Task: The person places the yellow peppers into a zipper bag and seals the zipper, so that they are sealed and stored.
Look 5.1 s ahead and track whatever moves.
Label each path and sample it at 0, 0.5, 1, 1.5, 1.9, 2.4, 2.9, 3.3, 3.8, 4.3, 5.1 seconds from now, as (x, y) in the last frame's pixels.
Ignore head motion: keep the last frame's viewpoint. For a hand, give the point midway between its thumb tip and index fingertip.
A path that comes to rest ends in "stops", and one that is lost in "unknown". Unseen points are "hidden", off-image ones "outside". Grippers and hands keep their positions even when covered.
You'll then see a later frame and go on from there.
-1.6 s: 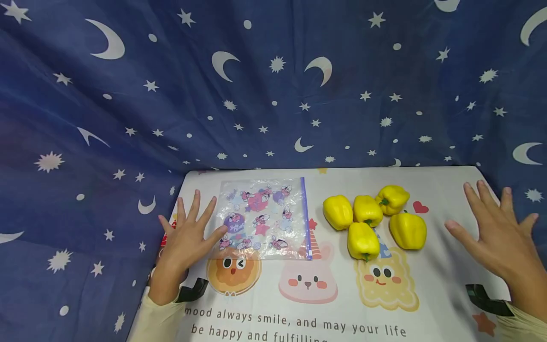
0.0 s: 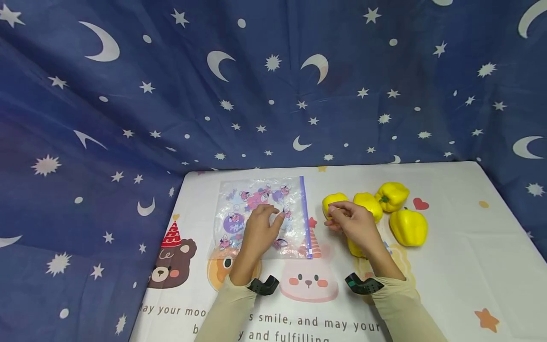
right hand: (327, 208) (311, 215) (311, 217) (308, 221) (308, 222) (307, 222) (311, 225) (311, 221) (306, 221) stops

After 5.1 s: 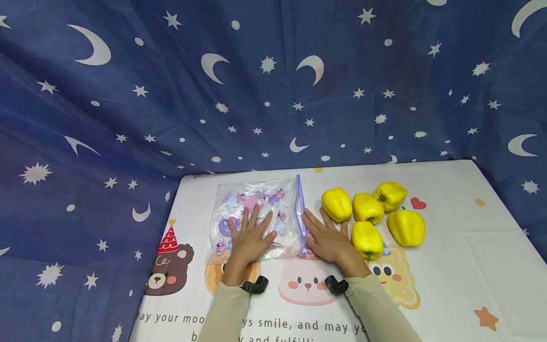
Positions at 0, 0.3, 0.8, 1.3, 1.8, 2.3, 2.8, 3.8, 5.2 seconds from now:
left hand: (273, 221) (270, 221) (266, 218) (265, 218) (260, 218) (260, 217) stops

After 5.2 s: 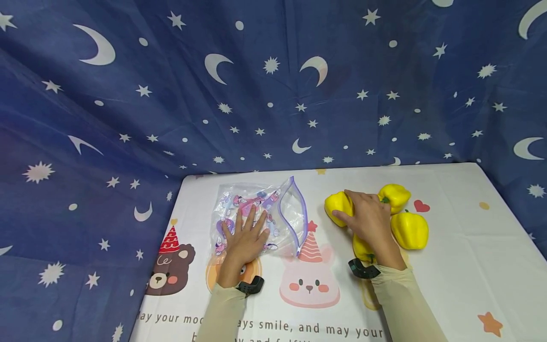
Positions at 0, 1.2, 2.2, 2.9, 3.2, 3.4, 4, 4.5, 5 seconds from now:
yellow bell pepper: (338, 208) (339, 207) (335, 200) (324, 203) (313, 205) (309, 207) (302, 208) (297, 208) (295, 208)
right hand: (339, 201) (339, 204) (335, 196) (325, 202) (317, 207) (315, 203) (303, 204) (297, 206) (296, 206)

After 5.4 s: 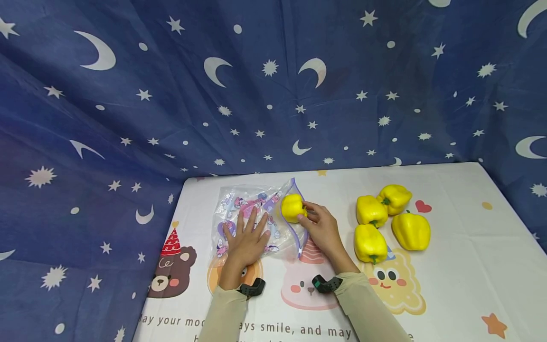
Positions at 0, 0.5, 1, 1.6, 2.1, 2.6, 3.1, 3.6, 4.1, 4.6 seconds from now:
yellow bell pepper: (292, 208) (289, 209) (283, 209) (280, 209) stops
right hand: (299, 209) (299, 209) (295, 211) (292, 210) (292, 209) (291, 208) (290, 207) (287, 209) stops

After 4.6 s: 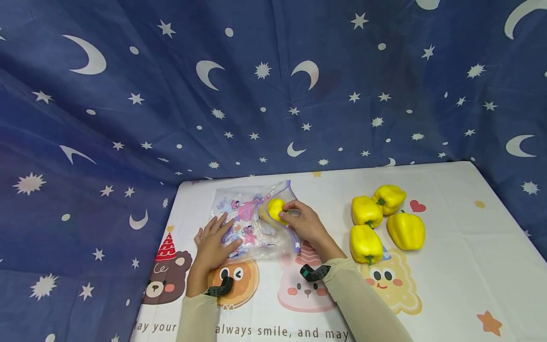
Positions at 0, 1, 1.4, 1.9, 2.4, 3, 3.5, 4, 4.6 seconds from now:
yellow bell pepper: (272, 211) (269, 217) (266, 218) (261, 217) (253, 218) (247, 217) stops
right hand: (281, 212) (289, 228) (284, 222) (280, 215) (281, 205) (283, 205) (280, 201) (291, 203) (336, 198)

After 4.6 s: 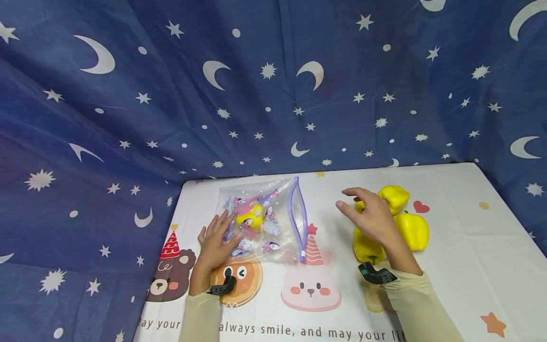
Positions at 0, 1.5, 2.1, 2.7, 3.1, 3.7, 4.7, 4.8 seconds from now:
yellow bell pepper: (365, 208) (366, 209) (367, 209) (363, 206) (358, 199) (322, 212) (300, 217) (299, 218)
right hand: (339, 198) (361, 206) (360, 206) (360, 203) (358, 198) (326, 208) (305, 212) (304, 213)

